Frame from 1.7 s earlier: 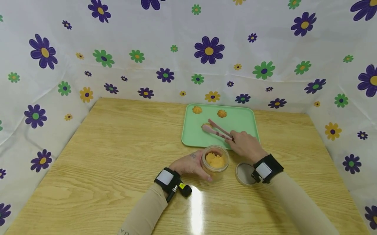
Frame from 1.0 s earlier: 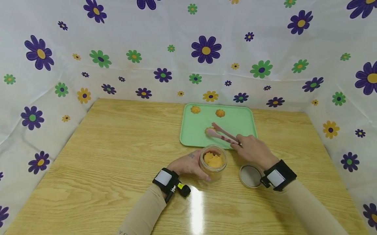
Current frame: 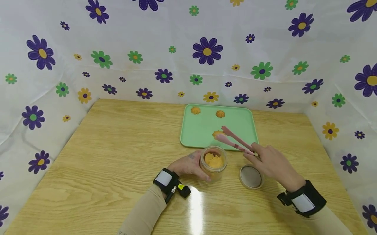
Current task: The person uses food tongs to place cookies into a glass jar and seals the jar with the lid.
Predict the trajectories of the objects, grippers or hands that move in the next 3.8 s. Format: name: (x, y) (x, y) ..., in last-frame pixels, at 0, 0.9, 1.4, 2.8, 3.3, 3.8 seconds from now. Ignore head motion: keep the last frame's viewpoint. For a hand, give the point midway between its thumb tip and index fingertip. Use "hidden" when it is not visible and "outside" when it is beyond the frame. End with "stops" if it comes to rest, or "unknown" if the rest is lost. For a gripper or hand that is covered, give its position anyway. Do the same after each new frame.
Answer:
pink food tongs: (240, 144) (242, 161) (237, 166) (242, 138) (244, 130) (239, 125)
orange swirl cookie: (217, 135) (214, 151) (210, 157) stops
right hand: (238, 153) (244, 171) (238, 176) (239, 147) (240, 138) (234, 133)

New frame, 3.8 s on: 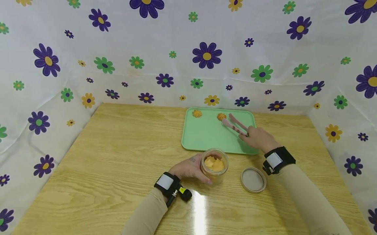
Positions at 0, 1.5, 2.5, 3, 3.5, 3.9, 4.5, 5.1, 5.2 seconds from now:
pink food tongs: (240, 128) (239, 126) (241, 135) (244, 140) (244, 154) (243, 164) stops
orange swirl cookie: (221, 117) (223, 119) (221, 127) (217, 129) (215, 142) (214, 155) (212, 158) stops
right hand: (235, 136) (235, 132) (238, 143) (241, 151) (240, 164) (244, 174) (241, 176) (239, 174) (239, 173)

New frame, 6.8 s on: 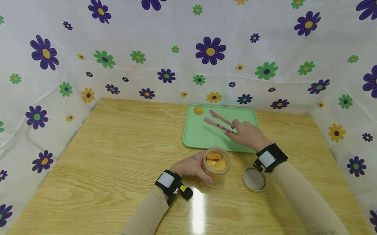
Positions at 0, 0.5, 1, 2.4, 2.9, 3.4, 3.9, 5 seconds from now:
pink food tongs: (224, 125) (216, 120) (211, 118) (215, 120) (230, 124) (243, 137) (248, 157) (249, 167)
orange swirl cookie: (199, 110) (199, 110) (198, 110) (199, 115) (210, 114) (217, 123) (220, 144) (217, 159)
right hand: (221, 130) (213, 126) (209, 125) (213, 127) (227, 131) (241, 149) (247, 169) (246, 170)

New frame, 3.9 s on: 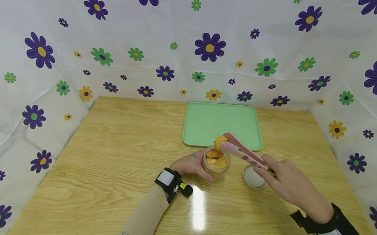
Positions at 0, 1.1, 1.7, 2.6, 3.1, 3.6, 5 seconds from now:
pink food tongs: (249, 155) (251, 166) (249, 163) (248, 160) (247, 156) (242, 163) (286, 139)
orange swirl cookie: (220, 142) (217, 157) (217, 157) (215, 156) (217, 157) (214, 155) (214, 155)
right hand: (247, 167) (246, 168) (245, 165) (242, 161) (241, 157) (237, 164) (277, 142)

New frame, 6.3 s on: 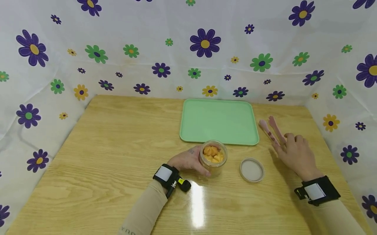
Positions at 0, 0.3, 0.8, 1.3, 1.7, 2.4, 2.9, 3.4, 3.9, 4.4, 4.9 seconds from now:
pink food tongs: (277, 138) (280, 146) stops
round beige jar lid: (252, 170) (252, 170) (249, 169) (246, 169) (248, 152) (234, 143) (213, 152) (212, 152) (209, 156) (207, 158) (207, 159)
right hand: (269, 141) (253, 144) (235, 163) (232, 163) (235, 147) (222, 145) (210, 157) (208, 158) (196, 157) (189, 157) (191, 159)

